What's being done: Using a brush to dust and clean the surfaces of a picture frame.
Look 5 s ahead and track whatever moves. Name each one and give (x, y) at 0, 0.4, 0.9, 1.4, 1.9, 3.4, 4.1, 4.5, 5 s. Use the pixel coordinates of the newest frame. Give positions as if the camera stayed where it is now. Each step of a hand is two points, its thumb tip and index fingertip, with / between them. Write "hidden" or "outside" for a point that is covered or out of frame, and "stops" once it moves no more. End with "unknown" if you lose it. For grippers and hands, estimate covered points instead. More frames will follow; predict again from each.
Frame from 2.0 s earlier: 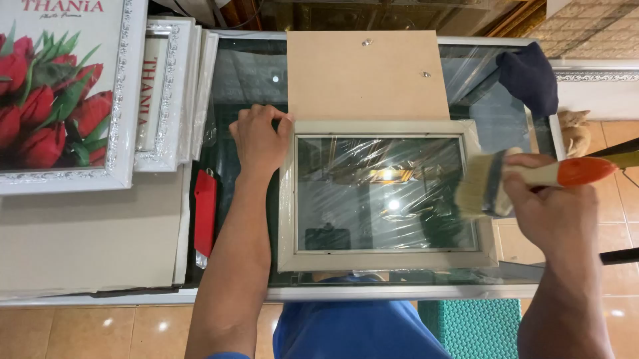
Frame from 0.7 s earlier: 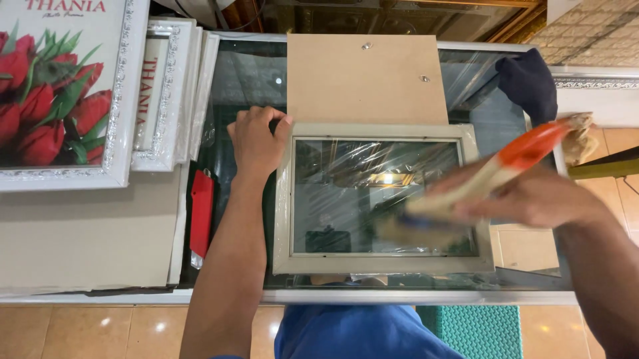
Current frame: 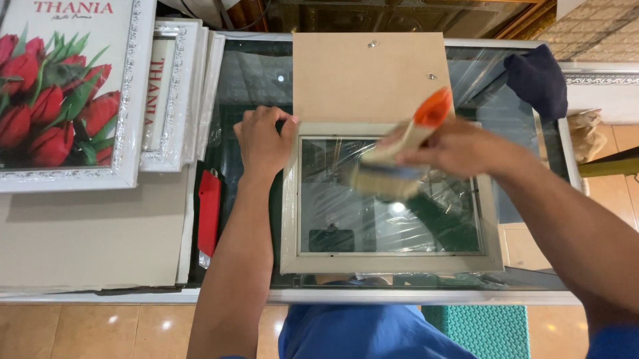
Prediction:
wide paintbrush with orange-tipped wooden handle: (401, 152) (377, 188) (324, 163) (351, 152) (429, 127) (252, 165) (268, 206) (310, 194) (352, 196)
left hand: (295, 119)/(289, 124) (296, 120)/(290, 126) (287, 113)/(290, 127) (359, 175)/(354, 151) (439, 125)/(438, 105) (273, 175)/(285, 154) (280, 216)/(291, 199) (305, 205)/(324, 195) (349, 205)/(367, 198)
right hand: (405, 158)/(404, 157) (379, 195)/(361, 185) (323, 175)/(310, 157) (371, 160)/(380, 109) (519, 105)/(474, 109) (482, 109)/(462, 122) (481, 111)/(462, 124) (478, 113)/(466, 125) (480, 113)/(468, 125)

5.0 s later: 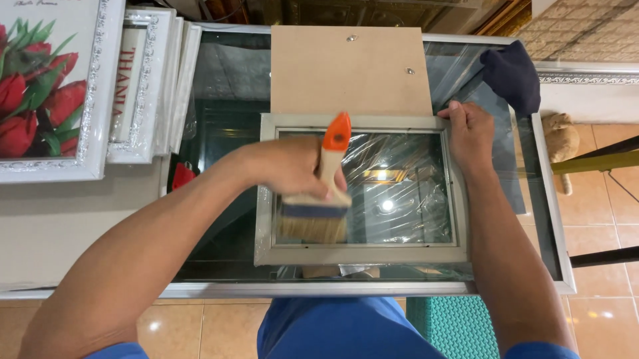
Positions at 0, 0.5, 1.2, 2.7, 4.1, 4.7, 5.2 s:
wide paintbrush with orange-tipped wooden handle: (323, 186) (345, 193) (379, 75) (455, 186) (292, 247) (340, 236) (377, 245)
left hand: (319, 195)/(338, 188) (350, 214)/(356, 185) (372, 88)/(387, 76) (462, 208)/(470, 185) (294, 261)/(302, 252) (348, 249)/(342, 245) (371, 242)/(370, 248)
right hand: (453, 105)/(443, 117) (454, 104)/(440, 116) (455, 106)/(439, 118) (482, 96)/(444, 109) (444, 112)/(440, 113) stops

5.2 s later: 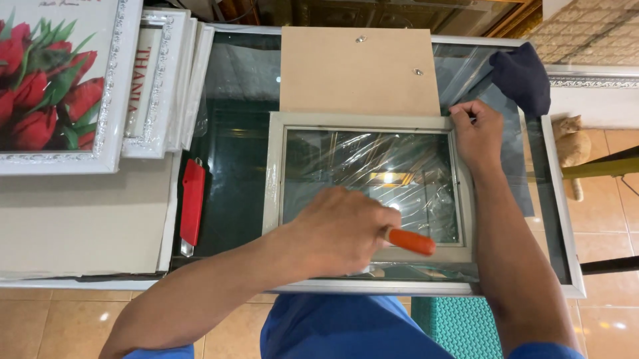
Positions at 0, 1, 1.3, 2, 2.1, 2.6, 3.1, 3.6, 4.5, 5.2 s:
wide paintbrush with orange-tipped wooden handle: (387, 235) (446, 158) (477, 238) (473, 222) (450, 178) (425, 117) (428, 109) (320, 155) (527, 257) (467, 110)
left hand: (381, 232)/(380, 238) (441, 139)/(458, 147) (477, 247)/(471, 250) (483, 239)/(475, 231) (457, 195)/(439, 188) (272, 89)/(271, 83) (279, 108)/(278, 111) (267, 102)/(275, 115) (288, 111)/(275, 119) (286, 108)/(274, 116)
right hand: (456, 113)/(452, 111) (460, 111)/(454, 112) (466, 104)/(451, 112) (498, 97)/(479, 93) (504, 127)/(467, 106) (421, 126)/(414, 96) (415, 124)/(416, 89) (314, 162)/(291, 138) (517, 267)/(520, 231) (463, 118)/(460, 103)

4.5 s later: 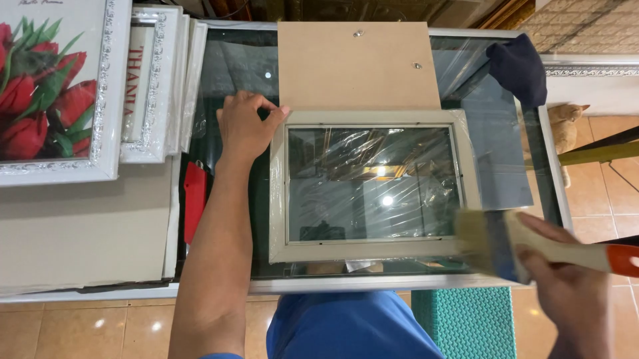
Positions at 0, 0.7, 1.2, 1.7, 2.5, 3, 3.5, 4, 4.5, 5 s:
wide paintbrush with orange-tipped wooden handle: (534, 246) (470, 103) (424, 140) (365, 143) (300, 278) (380, 114) (346, 149) (526, 171) (508, 194) (491, 121)
left hand: (287, 111)/(273, 120) (284, 108)/(271, 117) (283, 108)/(273, 112) (282, 108)/(271, 112) (267, 93)/(266, 97) (280, 107)/(276, 109) stops
right hand: (524, 256)/(526, 220) (466, 111)/(463, 97) (412, 146)/(403, 128) (359, 148)/(342, 129) (318, 294)/(288, 280) (372, 116)/(374, 94) (328, 154)/(331, 126) (508, 165)/(520, 146) (500, 197)/(496, 170) (500, 130)/(487, 111)

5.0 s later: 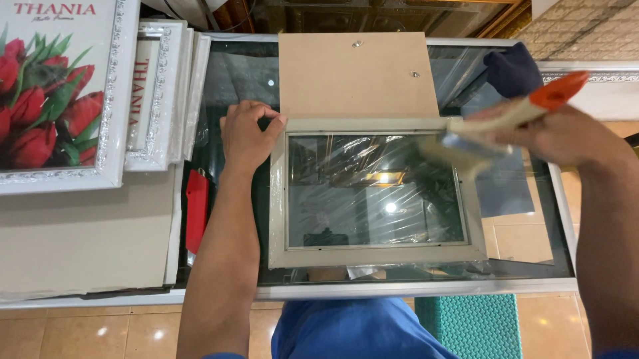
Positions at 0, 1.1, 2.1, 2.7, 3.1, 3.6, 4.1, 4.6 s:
wide paintbrush with orange-tipped wooden handle: (489, 128) (361, 148) (333, 198) (375, 124) (406, 118) (355, 131) (282, 172) (434, 218)
left hand: (282, 121)/(276, 123) (281, 117)/(278, 121) (244, 130)/(333, 110) (382, 125)/(376, 110) (410, 120)/(414, 106) (371, 139)/(369, 127) (285, 179)/(296, 166) (436, 229)/(437, 217)
right hand: (499, 136)/(485, 118) (364, 157)/(344, 139) (330, 220)/(341, 194) (485, 104)/(462, 106) (482, 105)/(459, 106) (485, 102)/(453, 108) (465, 107)/(451, 114) (457, 115)/(451, 116)

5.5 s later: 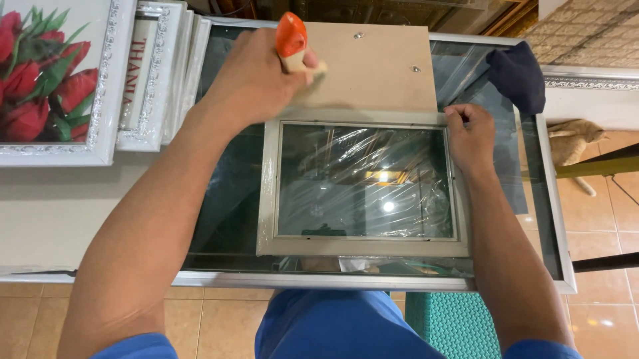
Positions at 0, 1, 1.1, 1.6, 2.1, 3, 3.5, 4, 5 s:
wide paintbrush with orange-tipped wooden handle: (298, 65) (358, 65) (390, 116) (415, 105) (447, 122) (451, 75) (456, 62) (243, 99) (208, 153)
left hand: (303, 79)/(308, 66) (365, 72)/(374, 75) (401, 129)/(401, 127) (416, 126)/(428, 105) (454, 141)/(452, 133) (441, 83)/(449, 81) (470, 68)/(467, 68) (248, 98)/(253, 88) (218, 157)/(225, 151)
right hand: (450, 115)/(447, 114) (453, 115)/(447, 115) (457, 112)/(449, 113) (455, 113)/(451, 113) (455, 112)/(450, 115) (459, 110)/(449, 114) (502, 89)/(461, 95) (453, 115)/(448, 105) (452, 115)/(445, 115)

